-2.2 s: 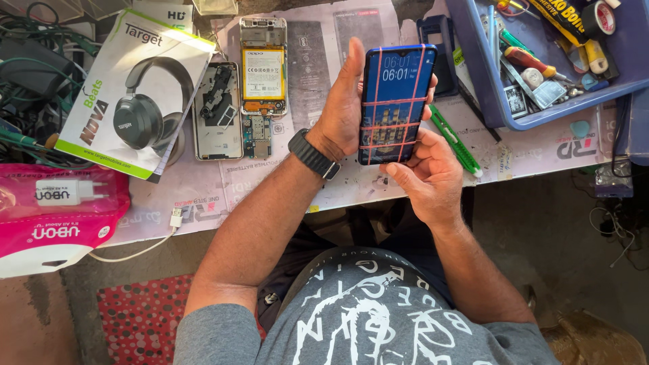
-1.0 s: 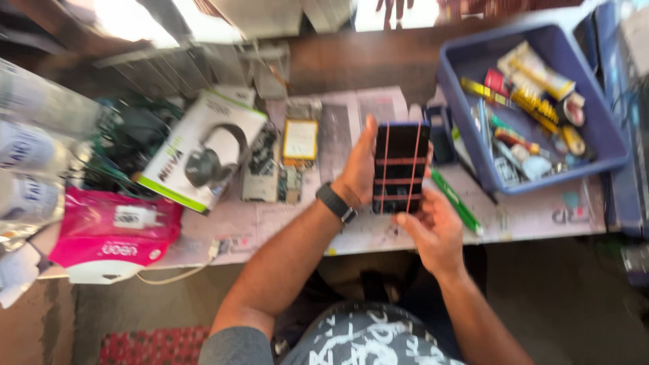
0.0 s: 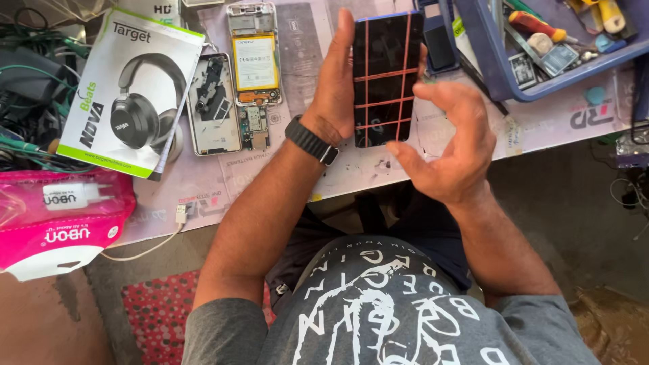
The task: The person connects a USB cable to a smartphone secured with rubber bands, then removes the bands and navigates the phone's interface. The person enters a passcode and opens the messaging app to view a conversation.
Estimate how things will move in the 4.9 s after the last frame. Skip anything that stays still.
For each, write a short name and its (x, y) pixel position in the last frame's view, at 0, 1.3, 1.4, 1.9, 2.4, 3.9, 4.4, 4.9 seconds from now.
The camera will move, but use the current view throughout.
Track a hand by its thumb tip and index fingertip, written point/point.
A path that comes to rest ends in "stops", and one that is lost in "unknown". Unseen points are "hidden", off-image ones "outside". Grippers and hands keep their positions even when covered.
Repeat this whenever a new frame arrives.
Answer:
blue smartphone: (386, 79) (386, 64) (387, 64) (388, 68) (383, 63) (377, 54) (376, 51) (373, 43)
red rubber band: (383, 123) (384, 111) (383, 111) (380, 114) (381, 111) (381, 101) (389, 84) (377, 92)
red rubber band: (386, 74) (384, 63) (385, 63) (387, 66) (382, 61) (376, 49) (371, 27) (374, 31)
red rubber band: (384, 102) (383, 90) (384, 90) (383, 93) (382, 89) (379, 78) (380, 59) (376, 66)
red rubber band: (405, 77) (404, 62) (406, 61) (407, 65) (401, 60) (399, 51) (397, 43) (397, 40)
red rubber band: (366, 80) (363, 67) (364, 67) (368, 71) (361, 64) (357, 57) (358, 57) (355, 45)
left hand: (335, 12)/(415, 35) outside/(409, 17) (334, 2)/(411, 14) (338, 1)/(417, 21) outside/(402, 14) outside/(409, 16) outside/(402, 15) outside/(419, 9)
right hand: (385, 139)/(433, 84) (384, 124)/(415, 95) (384, 124)/(415, 95) (376, 133)/(407, 102) (372, 149)/(400, 117) (372, 125)/(420, 85) (400, 91)/(429, 58) (427, 64)/(440, 54)

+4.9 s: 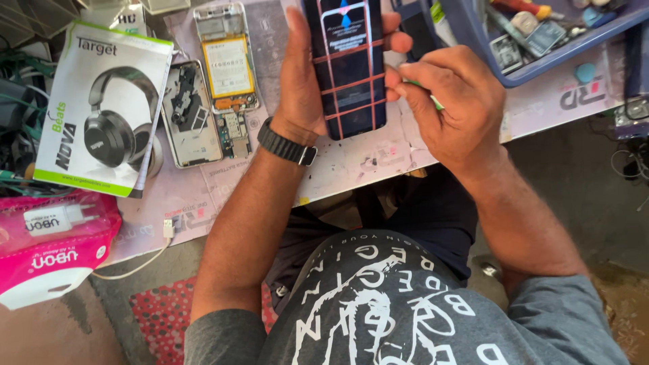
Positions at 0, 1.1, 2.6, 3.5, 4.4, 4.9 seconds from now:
blue smartphone: (347, 63) (365, 100) (340, 50) stops
red rubber band: (355, 109) (345, 145) (348, 99) (346, 104) stops
red rubber band: (347, 52) (367, 97) (339, 38) stops
red rubber band: (352, 84) (355, 124) (344, 72) (344, 78) stops
red rubber band: (370, 59) (385, 108) (361, 46) (364, 51) stops
red rubber band: (330, 66) (343, 93) (318, 53) (320, 57) stops
left hand: (285, 14)/(390, 27) (334, 40)/(407, 84) (276, 0)/(380, 7) (276, 2)/(383, 14) stops
right hand: (401, 80)/(412, 71) (415, 76)/(412, 41) (367, 126)/(385, 89) (365, 132)/(383, 97) stops

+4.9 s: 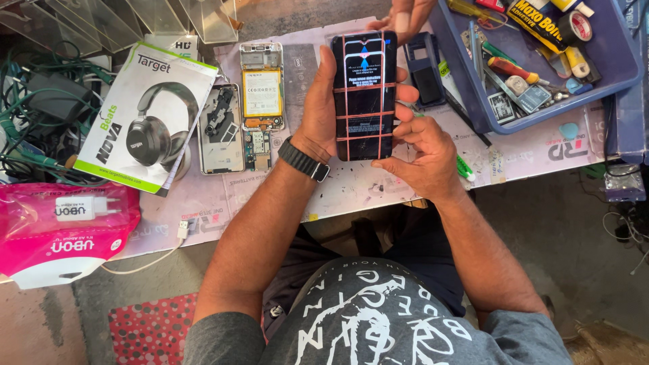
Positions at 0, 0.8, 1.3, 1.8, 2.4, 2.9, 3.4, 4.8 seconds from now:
blue smartphone: (364, 96) (365, 99) (369, 102) (371, 105) (361, 100) (355, 92) (355, 99) (364, 112)
red rubber band: (364, 87) (365, 89) (370, 95) (372, 97) (360, 87) (355, 85) (355, 85) (376, 89)
red rubber band: (346, 97) (347, 99) (353, 101) (355, 104) (343, 101) (337, 95) (339, 102) (353, 115)
left hand: (317, 52)/(400, 69) (319, 48)/(399, 61) (328, 52)/(404, 72) (332, 54)/(403, 74) (313, 55)/(391, 67) (287, 58)/(385, 59) (293, 59)/(380, 68) (365, 83)/(388, 81)
right hand: (375, 164)/(397, 132) (412, 68)/(419, 51) (413, 52)/(400, 50) (408, 52)/(402, 51) (408, 116)/(422, 88) (370, 154)/(397, 114) (376, 149)/(400, 122) (378, 141)/(380, 137)

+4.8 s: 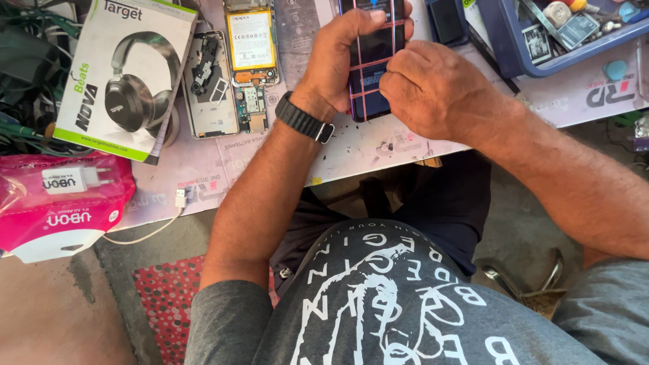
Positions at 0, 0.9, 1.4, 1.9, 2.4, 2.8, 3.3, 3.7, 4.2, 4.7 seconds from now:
blue smartphone: (374, 55) (337, 27) (356, 41) (383, 46) (380, 43) (382, 50) (383, 42) (410, 94) (362, 38) (361, 30)
red rubber band: (367, 93) (382, 109) (419, 87) stops
red rubber band: (389, 23) (318, 24) (352, 10) (400, 31) (376, 32) (391, 41) (397, 36) (447, 25) (436, 47) (417, 88)
red rubber band: (370, 64) (340, 23) (359, 45) (379, 70) (375, 68) (374, 74) (376, 63) (396, 112) (358, 48) (360, 39)
red rubber band: (393, 41) (368, 28) (378, 38) (403, 49) (397, 58) (392, 92) (390, 78) (420, 115) (381, 42) (378, 30)
red rubber band: (360, 59) (331, 45) (338, 47) (362, 57) (362, 43) (364, 79) (351, 77) (366, 114) (333, 51) (341, 30)
left hand: (376, 15)/(405, 12) outside outside (388, 27)/(417, 5) outside (379, 21)/(412, 20) (378, 52)/(407, 21) (401, 103)/(441, 85) (351, 17)/(391, 1) outside
right hand: (391, 90)/(393, 85) (391, 114)/(391, 112) (414, 48)/(418, 34) (418, 2)/outside (394, 46)/(403, 36) (399, 37)/(409, 34) (414, 44)/(421, 29) (472, 4)/(470, 7) (443, 52)/(436, 48) (407, 46)/(408, 41)

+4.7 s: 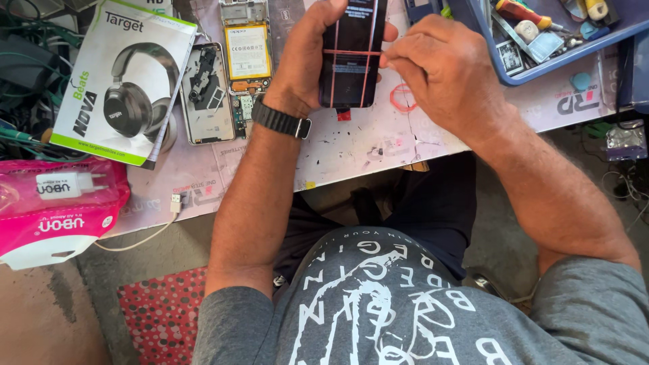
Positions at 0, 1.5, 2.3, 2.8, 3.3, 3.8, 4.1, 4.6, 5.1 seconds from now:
blue smartphone: (354, 45) (341, 36) (341, 42) (345, 41) (355, 51) (363, 57) (362, 59) (381, 85) (383, 94)
red rubber band: (353, 53) (354, 49) (403, 72) (404, 72) (406, 71) (407, 71) (407, 71) hidden hidden
red rubber band: (370, 45) (361, 37) (360, 38) (363, 38) (372, 48) (382, 56) (379, 59) (398, 92) (400, 103)
red rubber band: (336, 45) (326, 46) (323, 48) (325, 49) (337, 58) (344, 62) (341, 63) (352, 93) (356, 98)
left hand: (336, 1)/(375, 18) outside outside outside (332, 0)/(365, 9) (341, 4)/(379, 15) (338, 2)/(382, 21) (389, 70)/(411, 63) (396, 77)/(415, 77)
right hand: (397, 59)/(398, 55) (376, 95)/(378, 94) (409, 79)/(408, 78) (374, 89)/(382, 52) (384, 93)/(390, 66) (412, 75)/(416, 71) (409, 77)/(417, 73) (425, 71)/(428, 31) (431, 87)/(435, 55)

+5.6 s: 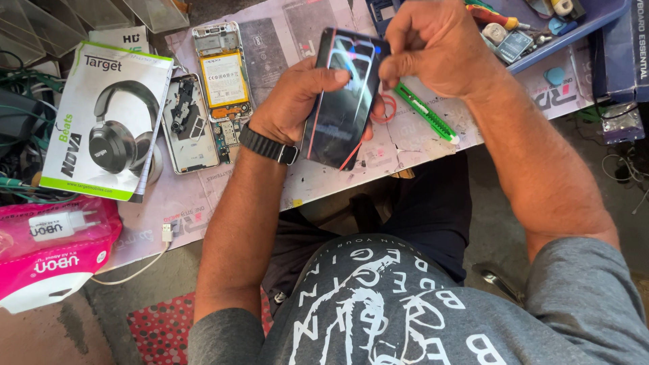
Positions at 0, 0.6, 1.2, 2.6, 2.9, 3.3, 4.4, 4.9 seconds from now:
blue smartphone: (346, 98) (328, 70) (314, 52) (316, 58) (318, 57) (319, 58) (342, 71) (326, 75)
red rubber band: (363, 137) (359, 104) (372, 82) (365, 72) stops
red rubber band: (320, 101) (314, 84) (306, 69) (337, 62) (340, 60) (341, 60) (370, 43) (374, 64)
left hand: (343, 74)/(376, 75) (310, 30)/(332, 36) (262, 28)/(278, 30) (291, 26)/(324, 23) (295, 24)/(325, 23) (292, 20)/(325, 23) (347, 49)/(368, 53) (320, 41)/(348, 46)
right hand: (384, 70)/(397, 55) (351, 85)/(359, 81) (367, 103)/(374, 103) (348, 96)/(357, 70) (352, 91)/(357, 69) (352, 88)/(357, 70) (386, 26)/(377, 34) (377, 64)/(380, 62)

